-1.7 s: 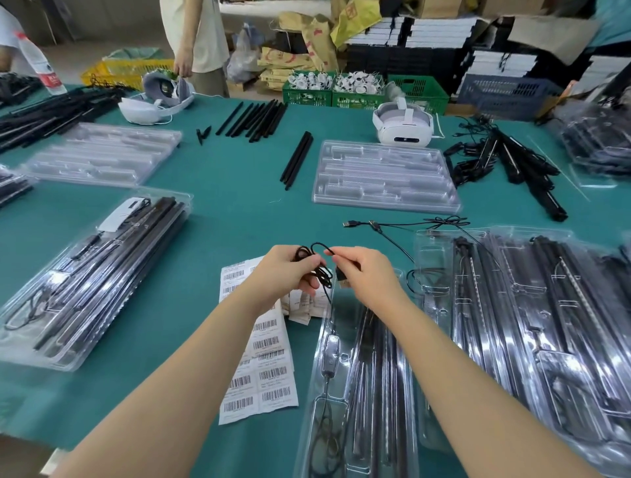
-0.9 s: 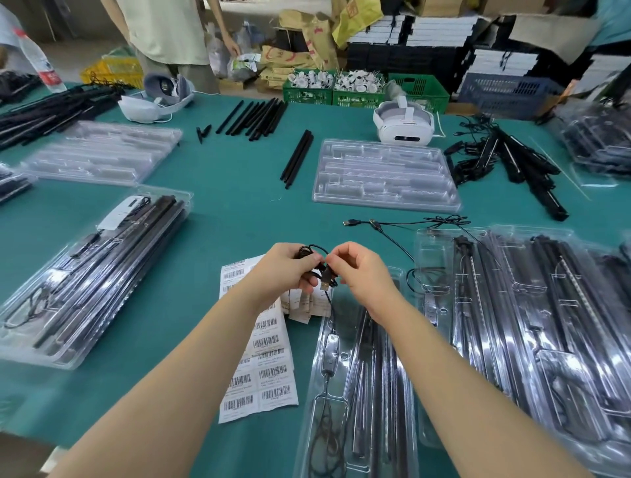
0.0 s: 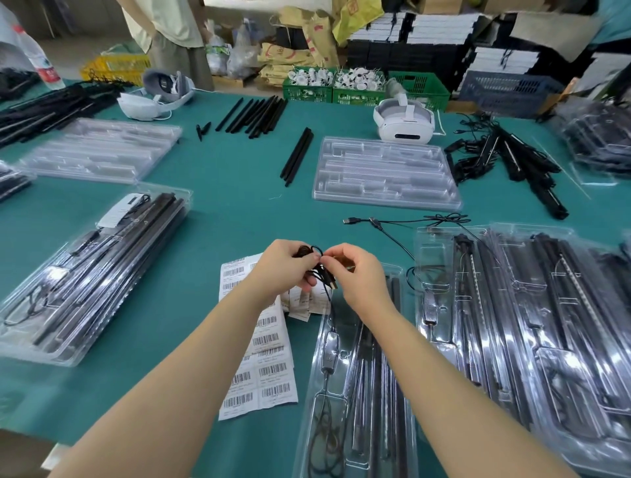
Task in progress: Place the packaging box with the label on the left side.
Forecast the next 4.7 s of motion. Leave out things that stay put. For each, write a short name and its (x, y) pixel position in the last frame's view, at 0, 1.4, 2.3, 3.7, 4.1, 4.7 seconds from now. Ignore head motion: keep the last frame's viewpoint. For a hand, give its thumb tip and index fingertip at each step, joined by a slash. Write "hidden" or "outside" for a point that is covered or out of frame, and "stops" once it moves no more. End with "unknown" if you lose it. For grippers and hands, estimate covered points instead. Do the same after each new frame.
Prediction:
coiled black USB cable: (317, 268) (323, 263) (332, 265) (323, 274) (328, 271) (332, 273)
left hand: (315, 254)/(318, 264) (325, 254)/(330, 255) (332, 275)/(327, 286) (325, 279)/(320, 285) (325, 277)/(327, 281) (336, 281)/(331, 282)
right hand: (322, 256)/(320, 257) (317, 284)/(314, 276) (325, 283)/(331, 290) (323, 301)/(353, 259) (316, 302)/(352, 256) (324, 301)/(352, 257)

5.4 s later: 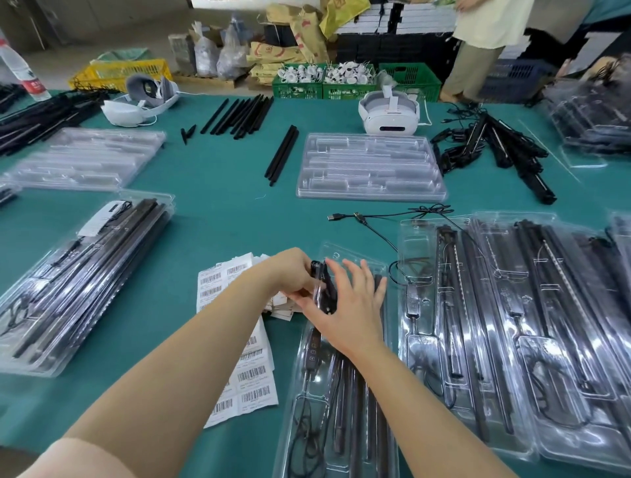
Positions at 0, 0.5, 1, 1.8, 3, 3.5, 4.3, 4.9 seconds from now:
coiled black USB cable: (322, 280) (327, 278) (327, 281) (325, 289) (325, 292) (323, 294) (326, 289) (329, 286)
left hand: (317, 287)/(310, 292) (314, 281)/(318, 261) (326, 266)/(328, 249) (299, 267)/(314, 266) (289, 309)/(306, 302) (297, 302)/(302, 294) (299, 290)/(308, 293) (314, 271)/(314, 277)
right hand: (299, 295)/(327, 258) (305, 294)/(326, 261) (309, 299)/(326, 261) (331, 288)/(328, 269) (341, 287)/(342, 278) stops

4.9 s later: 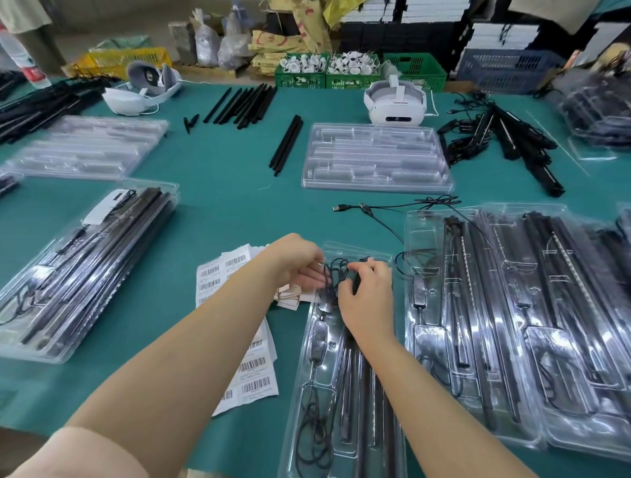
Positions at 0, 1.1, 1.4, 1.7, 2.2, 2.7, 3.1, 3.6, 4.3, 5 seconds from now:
left hand: (321, 261)/(321, 267) (300, 274)/(310, 274) (305, 277)/(319, 271) (314, 284)/(315, 273) (313, 272)/(318, 269) (322, 265)/(319, 267) (315, 271)/(309, 265) (322, 276)/(317, 252) (330, 258)/(326, 240) (332, 258)/(347, 240)
right hand: (349, 277)/(348, 265) (344, 277)/(345, 264) (346, 277)/(345, 267) (347, 277)/(345, 265) (346, 276)/(345, 266) (334, 278)/(341, 265) stops

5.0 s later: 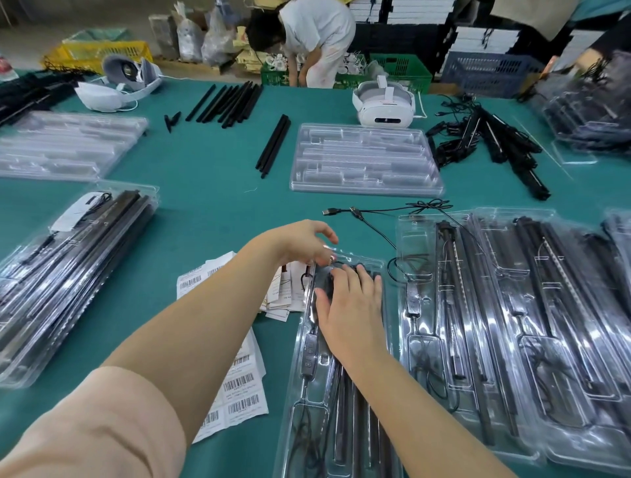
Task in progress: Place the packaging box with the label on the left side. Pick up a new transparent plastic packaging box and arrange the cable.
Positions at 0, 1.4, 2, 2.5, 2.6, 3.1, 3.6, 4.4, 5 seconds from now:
coiled black USB cable: (322, 282) (322, 282) (314, 294) (318, 291) (317, 291) (318, 290) (319, 291) (318, 295) (318, 289)
left hand: (323, 265)/(338, 246) (338, 257)/(341, 249) (281, 286)/(291, 291) (302, 282)/(302, 281) (302, 280)/(304, 278) (303, 267)/(303, 273) (304, 262)/(306, 258) (306, 284)/(306, 291) (302, 278)/(302, 280)
right hand: (320, 288)/(335, 276) (332, 292)/(332, 275) stops

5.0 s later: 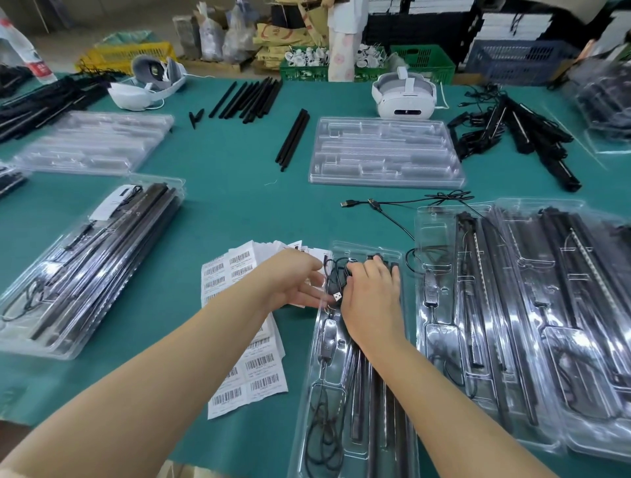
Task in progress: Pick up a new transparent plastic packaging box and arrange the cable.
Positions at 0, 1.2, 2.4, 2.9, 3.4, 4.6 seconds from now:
white product label card: hidden hidden (293, 234) (313, 255) (314, 253) (317, 242)
left hand: (320, 266)/(321, 268) (311, 228)/(306, 241) (277, 247)/(274, 252) (299, 261)/(305, 263) (304, 268)/(315, 262) (305, 262)/(320, 257)
right hand: (353, 279)/(349, 266) (344, 278)/(349, 269) (339, 277)/(350, 265) (342, 277)/(349, 270) (346, 273)/(350, 273) (311, 288)/(351, 265)

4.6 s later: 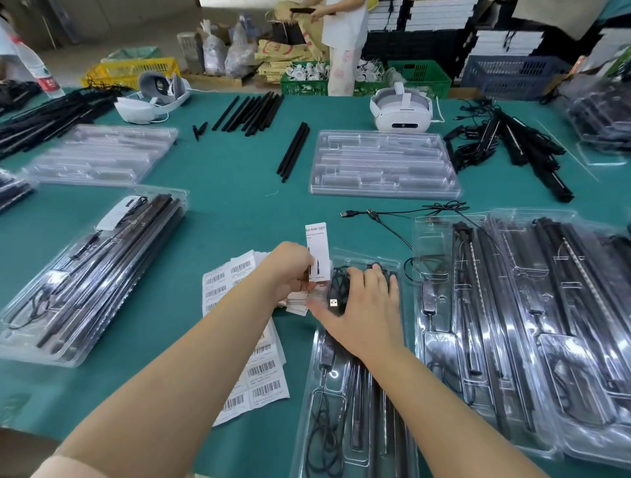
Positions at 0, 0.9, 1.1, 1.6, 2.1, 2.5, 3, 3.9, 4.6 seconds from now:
white product label card: (317, 251) (319, 273) (325, 278) (333, 281) (340, 285) stops
left hand: (306, 270)/(320, 266) (306, 279)/(313, 273) (312, 284)/(319, 279) (323, 287)/(325, 279) (325, 272)/(327, 277) (335, 268)/(329, 276) (338, 269)/(328, 282) (338, 262)/(324, 247) (355, 256)/(335, 258)
right hand: (311, 296)/(350, 274) (325, 298)/(347, 271) (326, 297)/(347, 271) (327, 296)/(349, 272) (322, 299)/(351, 277) (320, 299)/(351, 278) (316, 298)/(352, 280) (343, 294)/(350, 285) (344, 293)/(352, 281)

